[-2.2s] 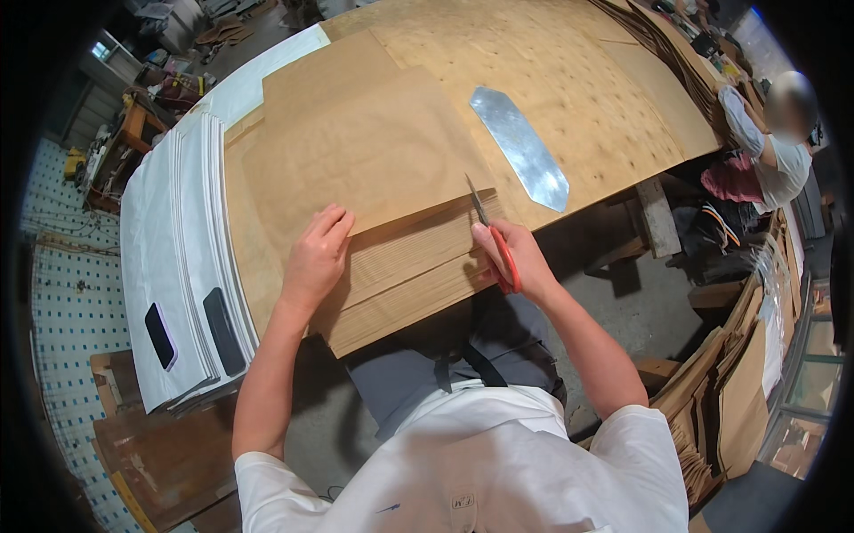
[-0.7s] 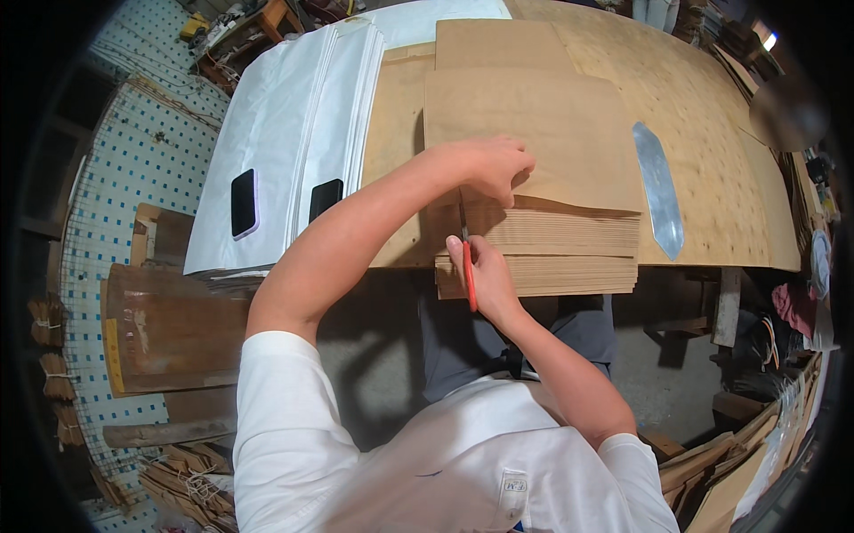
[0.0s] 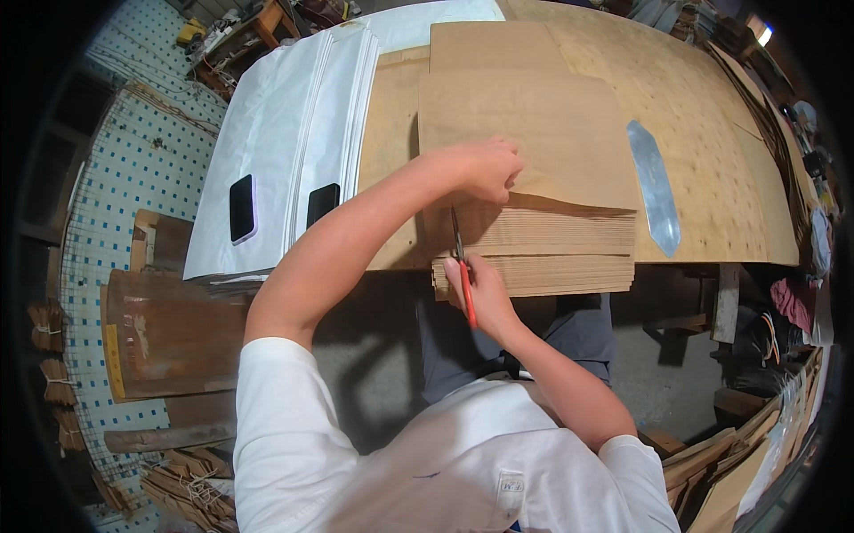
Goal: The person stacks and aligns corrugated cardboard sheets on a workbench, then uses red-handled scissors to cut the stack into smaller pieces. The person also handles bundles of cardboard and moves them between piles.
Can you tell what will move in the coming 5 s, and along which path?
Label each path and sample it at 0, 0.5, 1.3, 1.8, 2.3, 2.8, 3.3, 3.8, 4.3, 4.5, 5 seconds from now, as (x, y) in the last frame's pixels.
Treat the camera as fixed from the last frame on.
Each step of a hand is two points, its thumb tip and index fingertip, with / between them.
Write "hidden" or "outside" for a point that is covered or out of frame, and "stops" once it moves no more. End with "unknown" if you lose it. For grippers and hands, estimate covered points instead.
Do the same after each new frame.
red-handled scissors: (463, 266) (535, 274) (542, 244) (613, 271) (621, 253) (617, 262) (473, 270) (464, 256) (463, 260) (480, 293) (553, 260)
brown paper sheet: (523, 137) (497, 29) (497, 44) (497, 44) (497, 44) (497, 44) (497, 44) (497, 44) (497, 44) (497, 44) hidden
brown paper sheet: hidden (524, 142) (535, 132) (539, 135) (531, 134) (523, 133) (522, 140) (523, 141) (523, 141) (523, 137) (497, 19)
left hand: (501, 194)/(502, 181) outside (503, 194)/(513, 170) (499, 189)/(507, 176) (492, 192)/(504, 179) (497, 192)/(505, 180) (497, 206)/(505, 182) (497, 211)/(509, 181) (498, 206)/(510, 179) (498, 178)/(499, 170) (527, 62)/(527, 55)
right hand: (448, 261)/(459, 277) (531, 264)/(511, 279) (550, 218)/(520, 233) (611, 259)/(593, 271) (614, 236)/(609, 267) (607, 251)/(604, 273) (459, 267)/(465, 281) (447, 241)/(459, 264) (446, 251)/(459, 269) (463, 291)/(471, 304) (563, 242)/(533, 258)

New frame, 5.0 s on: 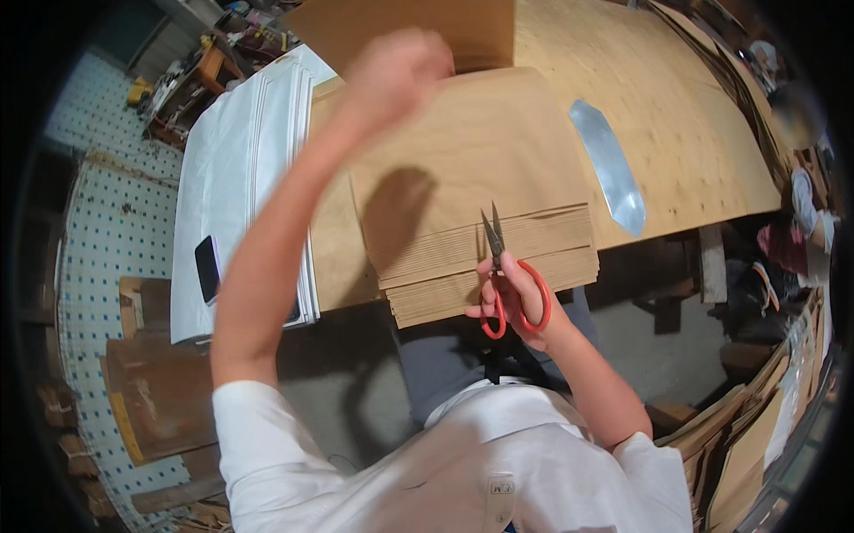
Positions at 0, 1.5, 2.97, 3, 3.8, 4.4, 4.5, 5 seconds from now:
red-handled scissors: (502, 272) (579, 245) (411, 284) (411, 284) (475, 308) (498, 264) (495, 264) (542, 271)
brown paper sheet: (414, 27) (424, 48) (424, 48) (424, 48) hidden hidden hidden hidden
brown paper sheet: (467, 149) (466, 138) (462, 147) (462, 147) (466, 71) (422, 48) stops
brown paper sheet: hidden hidden hidden hidden (460, 163) (459, 149) (456, 150) (465, 139)
left hand: (432, 72)/(433, 64) (434, 211)/(441, 197) (439, 231)/(454, 189) (439, 231)/(453, 189) (402, 58)/(400, 59) (450, 228)/(446, 200) (452, 230)/(446, 200) (436, 204)/(439, 192)
right hand: (508, 252)/(481, 273) (568, 233)/(571, 263) (390, 274)/(414, 292) (390, 274)/(414, 292) (457, 310)/(457, 319) (503, 233)/(479, 260) (501, 232)/(477, 259) (539, 257)/(520, 277)

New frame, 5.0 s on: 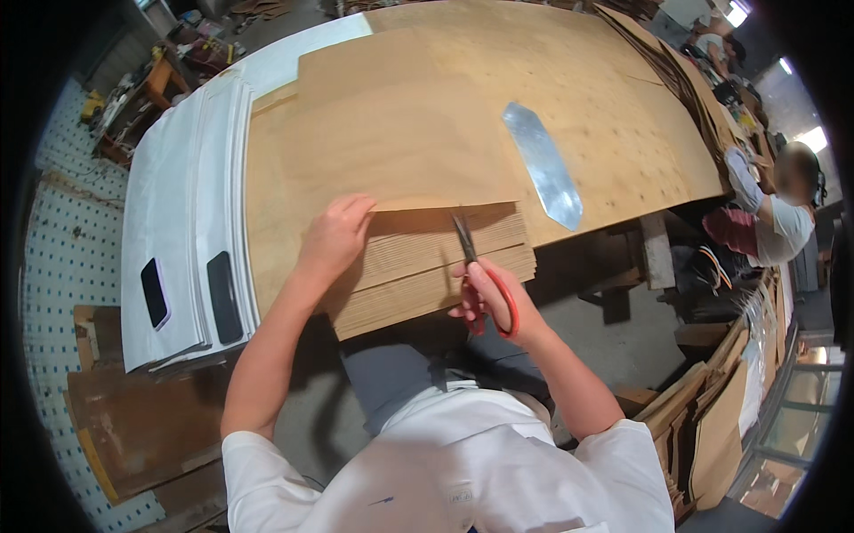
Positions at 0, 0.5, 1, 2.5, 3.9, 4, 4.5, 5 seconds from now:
red-handled scissors: (478, 272) (511, 245) (508, 258) (374, 321) (482, 274) (506, 269) (508, 244) (504, 276)
brown paper sheet: (398, 147) (395, 151) (389, 148) (399, 151) (365, 57) stops
right hand: (473, 258)/(457, 279) (501, 234)/(494, 257) (491, 256)/(493, 272) (352, 321)/(368, 331) (475, 264)/(460, 281) (499, 257)/(486, 279) (494, 233)/(497, 260) (484, 272)/(485, 288)

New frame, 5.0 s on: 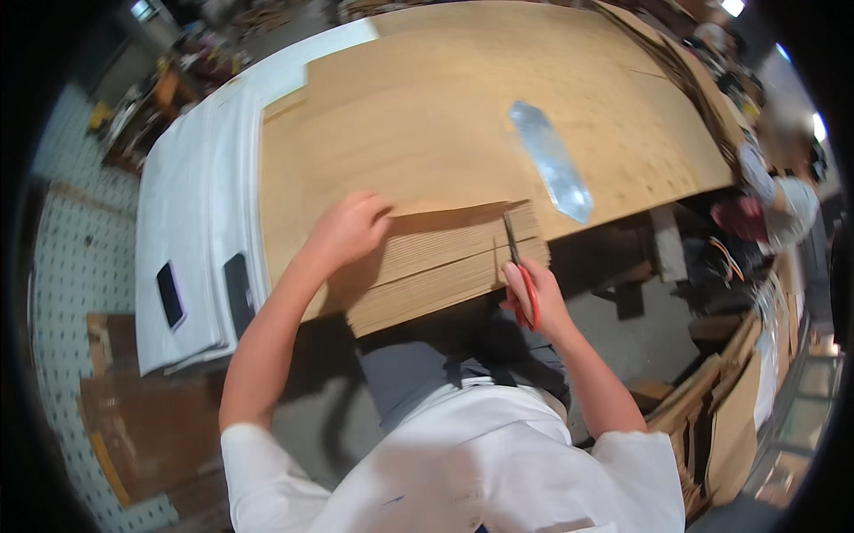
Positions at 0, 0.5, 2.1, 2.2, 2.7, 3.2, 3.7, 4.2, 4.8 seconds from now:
red-handled scissors: (519, 269) (375, 293) (446, 276) (449, 273) (442, 259) (517, 264) (527, 241) (519, 267) (375, 292)
brown paper sheet: (404, 149) (417, 156) (374, 42) (366, 40) (372, 64) stops
brown paper sheet: hidden hidden (399, 161) (399, 161) (404, 155) (415, 144) (416, 151) (407, 150) (397, 165)
left hand: (389, 218)/(389, 206) (396, 234)/(402, 202) (365, 43)/(360, 43) (381, 71)/(380, 69) (400, 231)/(396, 207) (391, 213)/(393, 201) (389, 218)/(391, 208) (388, 222)/(387, 210) (396, 237)/(397, 207)
right hand: (500, 265)/(501, 282) (354, 290)/(370, 305) (444, 264)/(425, 284) (450, 257)/(428, 278) (447, 232)/(422, 257) (515, 250)/(499, 272) (514, 228)/(518, 259) (503, 261)/(506, 280) (352, 286)/(375, 308)

